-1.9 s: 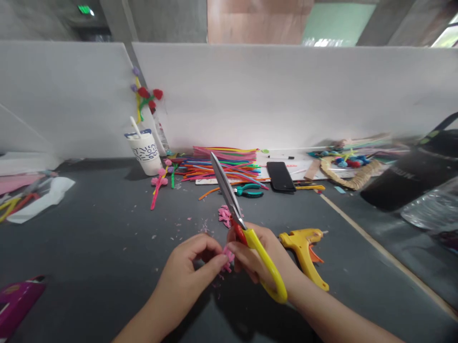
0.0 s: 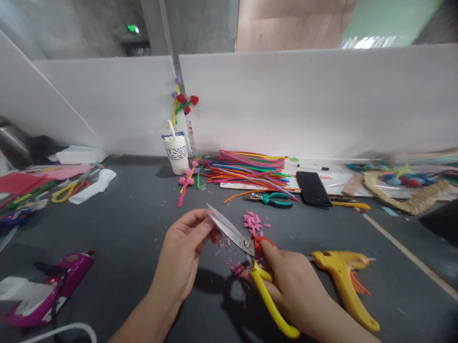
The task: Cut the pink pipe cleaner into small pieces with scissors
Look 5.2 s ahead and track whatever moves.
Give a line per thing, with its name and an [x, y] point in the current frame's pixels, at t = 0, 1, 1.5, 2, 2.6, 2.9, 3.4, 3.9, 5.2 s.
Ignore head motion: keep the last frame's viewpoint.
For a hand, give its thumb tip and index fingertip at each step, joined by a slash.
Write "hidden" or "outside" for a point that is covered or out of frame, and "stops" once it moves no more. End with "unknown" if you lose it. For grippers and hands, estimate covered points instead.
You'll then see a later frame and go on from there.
yellow and red scissors: [253, 254] [255, 253] [257, 250] [253, 255] [253, 255] [253, 255] [253, 255] [253, 255] [280, 235]
short pink pipe cleaner piece: [213, 217] [209, 212] [209, 212] [209, 214] [209, 214] [210, 214] [210, 214] [209, 214] [262, 263]
left hand: [214, 218]/[217, 219] [209, 217]/[211, 216] [210, 218]/[212, 217] [213, 218]/[216, 216] [213, 218]/[217, 219] [213, 218]/[216, 216] [213, 218]/[216, 217] [214, 219]/[217, 217] [266, 264]/[261, 272]
right hand: [247, 267]/[257, 261] [247, 270]/[260, 257] [247, 264]/[263, 258] [244, 272]/[259, 261] [242, 271]/[257, 263] [243, 271]/[258, 265] [245, 270]/[259, 264] [242, 271]/[258, 265] [262, 252]/[267, 258]

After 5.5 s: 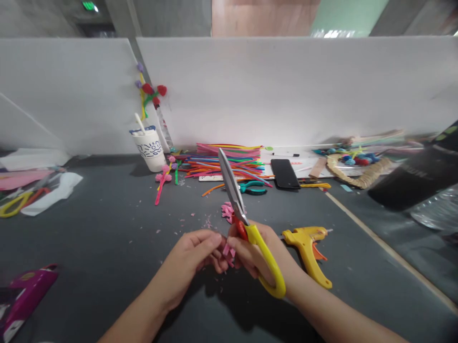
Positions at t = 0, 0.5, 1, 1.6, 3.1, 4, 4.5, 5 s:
yellow and red scissors: [245, 221] [248, 217] [236, 229] [252, 195] [240, 210] [239, 226] [241, 203] [235, 224]
short pink pipe cleaner piece: [225, 247] [226, 242] [225, 250] [240, 210] hidden hidden hidden hidden
short pink pipe cleaner piece: hidden hidden hidden hidden hidden [224, 240] [213, 247] [225, 247]
left hand: [224, 237]/[232, 253] [224, 242]/[222, 250] [221, 252]/[221, 259] [214, 233]/[205, 252] [229, 244]/[232, 249] [225, 237]/[226, 243] [216, 238]/[209, 258] [226, 248]/[228, 252]
right hand: [229, 240]/[233, 246] [229, 231]/[238, 246] [229, 250]/[232, 250] [239, 206]/[249, 215] [235, 225]/[235, 228] [231, 243]/[234, 245] [227, 221]/[230, 224] [227, 241]/[232, 242]

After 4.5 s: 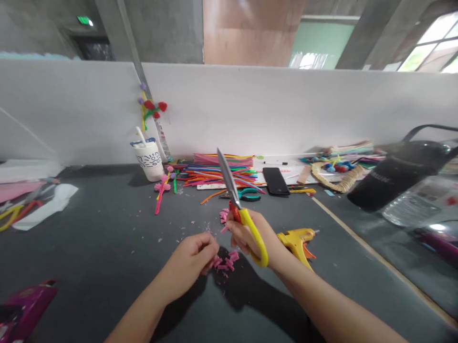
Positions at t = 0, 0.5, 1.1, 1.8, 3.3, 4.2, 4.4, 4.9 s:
yellow and red scissors: [240, 209] [235, 228] [237, 229] [241, 230] [233, 250] stops
short pink pipe cleaner piece: [216, 251] [227, 249] [227, 247] [227, 246] [192, 218] stops
left hand: [219, 242]/[213, 261] [229, 250]/[230, 254] [228, 248]/[228, 247] [228, 248]/[227, 249] [195, 225]/[196, 220] stops
right hand: [228, 225]/[231, 229] [229, 244]/[234, 245] [229, 244]/[233, 246] [226, 245]/[233, 247] [227, 259]/[238, 252] stops

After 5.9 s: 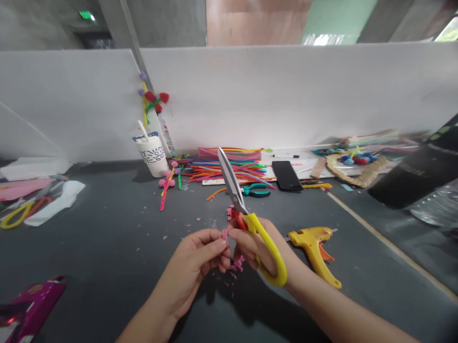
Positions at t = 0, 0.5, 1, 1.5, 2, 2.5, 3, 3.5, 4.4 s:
yellow and red scissors: [246, 214] [244, 225] [237, 228] [240, 246] [239, 248] [239, 250] [239, 250] [239, 246] [250, 236]
short pink pipe cleaner piece: [225, 234] [232, 246] [212, 227] [193, 216] [193, 216] [193, 218] [193, 218] [193, 218] [239, 253]
left hand: [227, 240]/[232, 246] [234, 245]/[235, 249] [215, 230]/[214, 230] [197, 222]/[199, 219] [197, 224]/[199, 223] [198, 224]/[200, 223] [199, 222]/[200, 220] [199, 223]/[200, 221] [241, 251]/[242, 254]
right hand: [228, 232]/[232, 241] [233, 245]/[239, 247] [233, 244]/[242, 247] [238, 256]/[246, 247] [237, 259]/[246, 253] [236, 261]/[247, 257] [234, 262]/[246, 258] [237, 258]/[248, 261] [239, 249]/[246, 253]

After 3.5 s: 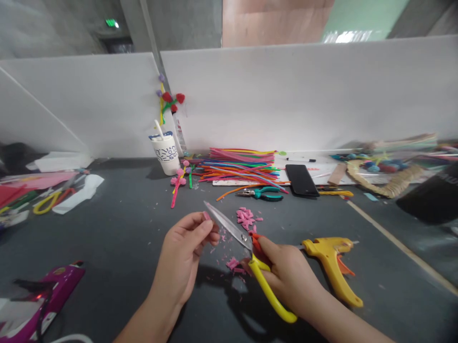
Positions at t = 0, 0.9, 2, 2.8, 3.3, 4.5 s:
yellow and red scissors: [251, 249] [264, 239] [248, 251] [248, 252] [248, 252] [268, 238]
short pink pipe cleaner piece: [207, 216] [252, 256] [205, 214] [205, 215] [204, 215] [257, 261]
left hand: [212, 221]/[214, 220] [254, 253]/[255, 257] [207, 220]/[211, 218] [208, 219]/[211, 216] [208, 219]/[211, 216] [258, 260]/[260, 267]
right hand: [248, 261]/[261, 265] [252, 252]/[259, 256] [242, 260]/[254, 249] [242, 262]/[256, 253] [242, 262]/[256, 255] [254, 259]/[259, 260]

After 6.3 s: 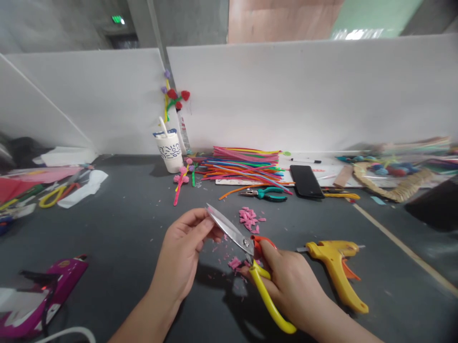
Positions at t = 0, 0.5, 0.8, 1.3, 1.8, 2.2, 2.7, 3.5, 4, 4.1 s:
yellow and red scissors: [253, 252] [253, 253] [253, 253] [275, 239] [274, 237] [275, 244] [282, 242] [273, 234] [276, 236] [274, 238]
short pink pipe cleaner piece: [210, 214] [211, 213] [210, 213] [243, 242] [259, 265] [261, 262] [262, 264] [260, 259] [259, 255] [244, 241]
left hand: [213, 218]/[217, 219] [213, 219]/[217, 216] [213, 218]/[216, 216] [245, 242]/[246, 247] [265, 270]/[259, 276] [264, 263]/[268, 273] [267, 270]/[266, 275] [262, 260]/[255, 267] [262, 257]/[257, 263] [249, 244]/[247, 250]
right hand: [244, 265]/[257, 263] [242, 267]/[259, 267] [244, 266]/[263, 269] [258, 250]/[257, 254] [257, 257]/[262, 263] [259, 260]/[264, 265] [263, 255]/[265, 261] [258, 250]/[260, 253] [262, 249]/[266, 256] [262, 252]/[269, 255]

